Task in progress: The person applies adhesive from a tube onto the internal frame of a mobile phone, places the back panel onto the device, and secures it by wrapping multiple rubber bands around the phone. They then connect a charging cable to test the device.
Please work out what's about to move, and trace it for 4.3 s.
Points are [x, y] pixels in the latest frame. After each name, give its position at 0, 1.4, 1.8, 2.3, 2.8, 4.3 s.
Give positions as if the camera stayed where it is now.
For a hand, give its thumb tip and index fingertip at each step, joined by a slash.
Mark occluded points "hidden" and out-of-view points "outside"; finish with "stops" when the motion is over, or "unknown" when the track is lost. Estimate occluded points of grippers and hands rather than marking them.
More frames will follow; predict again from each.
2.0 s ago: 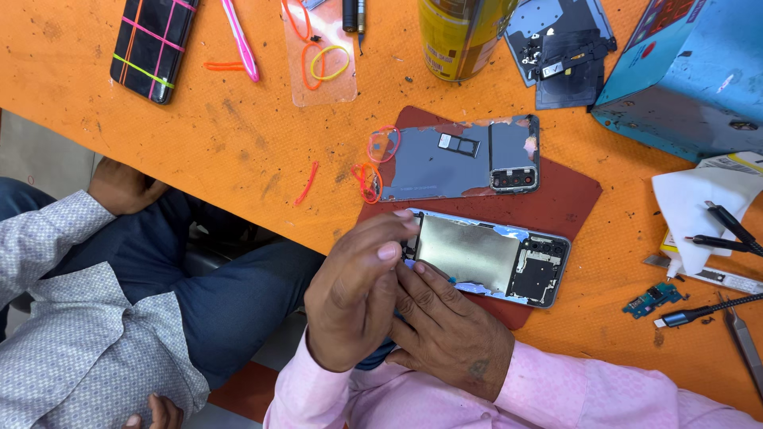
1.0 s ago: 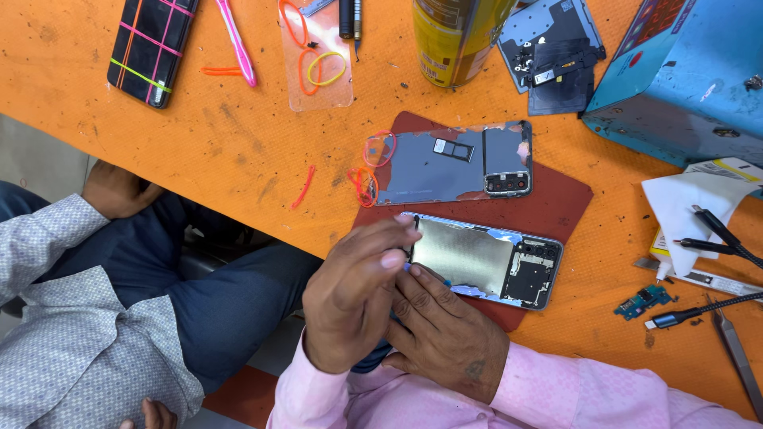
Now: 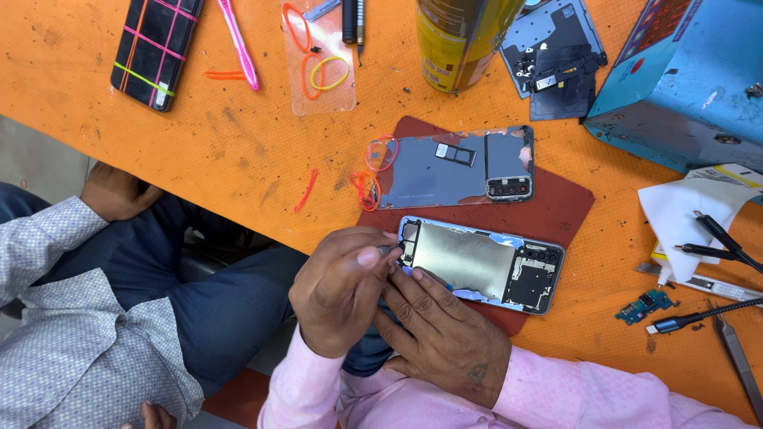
silver screwdriver with red cap: [384, 251] [377, 132] [381, 136] [338, 254] [340, 261] [387, 282]
left hand: [395, 253]/[370, 245] [415, 154]/[332, 93] [414, 157]/[335, 95] [383, 262]/[283, 231] [382, 269]/[293, 233] [399, 274]/[372, 286]
right hand: [384, 365]/[373, 302] [383, 371]/[372, 302] [385, 369]/[373, 302] [388, 366]/[375, 303] [387, 365]/[377, 306] [403, 366]/[385, 349]

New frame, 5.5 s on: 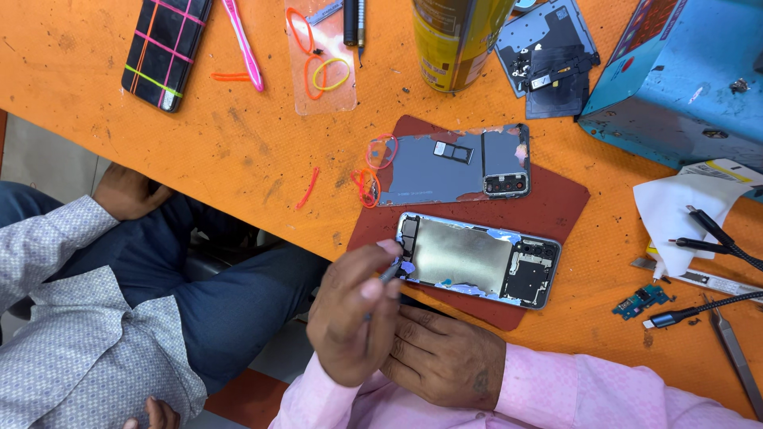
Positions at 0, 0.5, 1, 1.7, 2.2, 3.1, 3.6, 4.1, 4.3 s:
silver screwdriver with red cap: [389, 274] [386, 296] [286, 177] [295, 172] stops
smartphone with open back: [477, 260] [477, 260] [477, 260] [469, 261] [469, 261] [566, 282] [553, 265] stops
left hand: [391, 282]/[372, 282] [400, 309]/[397, 310] [294, 188]/[281, 189] [358, 239]/[353, 223] [443, 297]/[438, 247] [504, 318]/[504, 286] [449, 206]/[445, 186] [442, 153]/[446, 139] [441, 151]/[446, 137]
right hand: [395, 366]/[385, 349] [397, 368]/[372, 347] [363, 335]/[346, 267] [403, 336]/[403, 270] [512, 319]/[536, 241] [625, 344]/[558, 248] [582, 264]/[545, 244] stops

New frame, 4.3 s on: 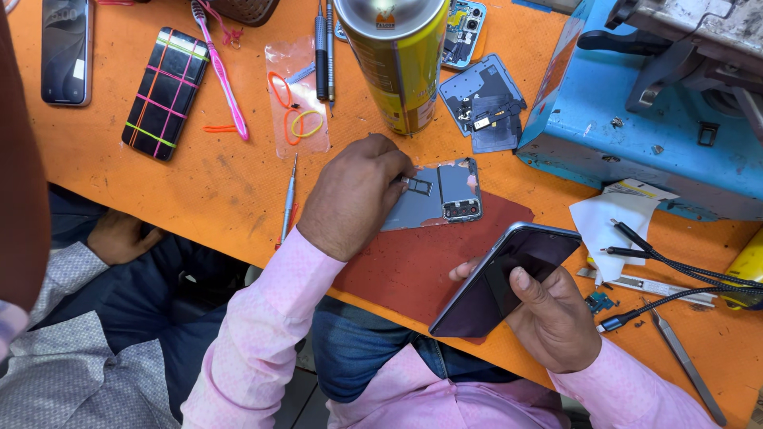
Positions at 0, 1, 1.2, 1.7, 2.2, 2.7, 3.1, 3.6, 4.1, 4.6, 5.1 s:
smartphone with open back: [504, 280] [498, 283] [510, 278] [517, 275] [515, 280] [504, 275] [489, 288] [442, 274] [446, 270] [452, 266] [453, 266]
SIM card tray: [416, 185] [457, 232] [474, 239] [475, 245] [486, 251] hidden hidden hidden hidden hidden hidden
left hand: [402, 184]/[406, 173] [451, 250]/[436, 209] [469, 261]/[443, 224] [474, 263]/[442, 237] [482, 269]/[460, 250] [500, 294]/[476, 255] [460, 316]/[450, 290] [418, 294]/[426, 275] [423, 291]/[432, 267] [429, 287]/[435, 260] [429, 287]/[435, 261]
right hand: [522, 273]/[490, 258] [517, 276]/[484, 269] [518, 280]/[497, 260] [514, 286]/[483, 265] [514, 289]/[491, 272] [512, 286]/[489, 270] [491, 272]/[473, 265] [496, 304]/[501, 278] [496, 294]/[498, 274] stops

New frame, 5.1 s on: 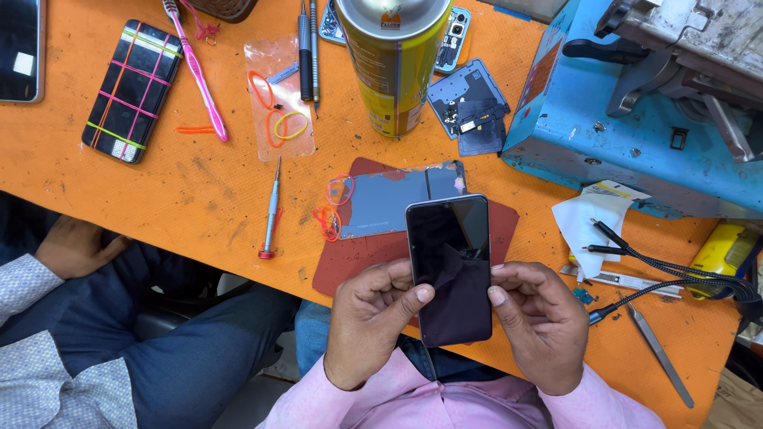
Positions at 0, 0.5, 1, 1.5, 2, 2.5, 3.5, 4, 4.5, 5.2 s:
smartphone with open back: [449, 271] [449, 271] [450, 272] [450, 272] [450, 273] [449, 271] [449, 270] [428, 269] [419, 290] [422, 284]
left hand: [428, 293]/[433, 265] [428, 292]/[434, 265] [429, 293]/[435, 267] [428, 293]/[434, 268] [429, 294]/[434, 268] [428, 294]/[432, 266] [429, 293]/[434, 264] [403, 315]/[393, 291] [416, 327]/[424, 303] [136, 239]/[133, 206]
right hand: [493, 295]/[495, 273] [495, 296]/[497, 274] [494, 296]/[498, 274] [497, 297]/[498, 277] [495, 297]/[498, 275] [494, 297]/[500, 271] [497, 294]/[498, 271] [511, 293]/[512, 268] [567, 291]/[576, 291] [551, 289]/[560, 288]

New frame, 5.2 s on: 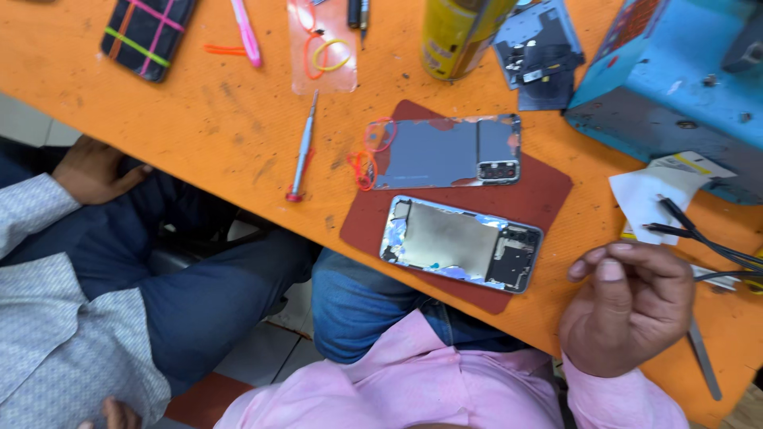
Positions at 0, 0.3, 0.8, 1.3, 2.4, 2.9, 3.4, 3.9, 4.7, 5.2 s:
yellow and white adhesive tube: [629, 230] [629, 230] hidden hidden hidden hidden hidden hidden [648, 178] [652, 180]
white tissue: [650, 201] [650, 201] [650, 201] [650, 201] [650, 201] [650, 201] [650, 201] [674, 173] [628, 142] [669, 153]
bunch of orange rubber bands: [368, 158] [368, 158] [379, 140] hidden [357, 128] [343, 133] stops
left hand: [151, 171]/[147, 135] [268, 237]/[246, 193] [354, 171]/[352, 151] [389, 139]/[387, 120] [355, 162]/[356, 124] [357, 164]/[347, 140] [354, 172]/[348, 151] [391, 203]/[386, 182] [408, 226]/[407, 201] [412, 233]/[411, 210]
right hand: [613, 262]/[624, 261] [589, 261]/[598, 258] [509, 220]/[532, 166] [470, 196]/[496, 100] [481, 201]/[516, 110] [486, 192]/[531, 107] [525, 224]/[550, 195] [665, 204]/[697, 191] [625, 220]/[679, 190] [692, 216]/[714, 180]

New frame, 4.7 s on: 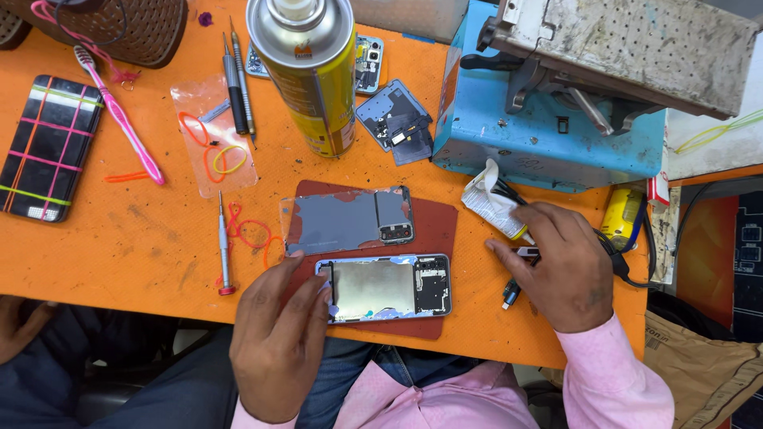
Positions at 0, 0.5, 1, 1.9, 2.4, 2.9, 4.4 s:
yellow and white adhesive tube: [496, 211] [500, 211] [460, 281] [414, 330] [384, 306] [392, 311] [389, 326]
white tissue: [482, 186] [511, 188] [450, 248] [497, 219] [468, 232] [444, 271] [609, 212]
left hand: [324, 295]/[316, 275] [327, 301]/[319, 282] [381, 315]/[367, 262] [402, 332]/[400, 300] [358, 307]/[358, 283] [380, 317]/[379, 284] [379, 336]/[370, 311]
right hand: [497, 245]/[520, 214] [535, 231]/[541, 201] [462, 302]/[486, 239] [511, 240]/[515, 219] [465, 283]/[476, 253] [479, 307]/[477, 296] [644, 239]/[626, 233]

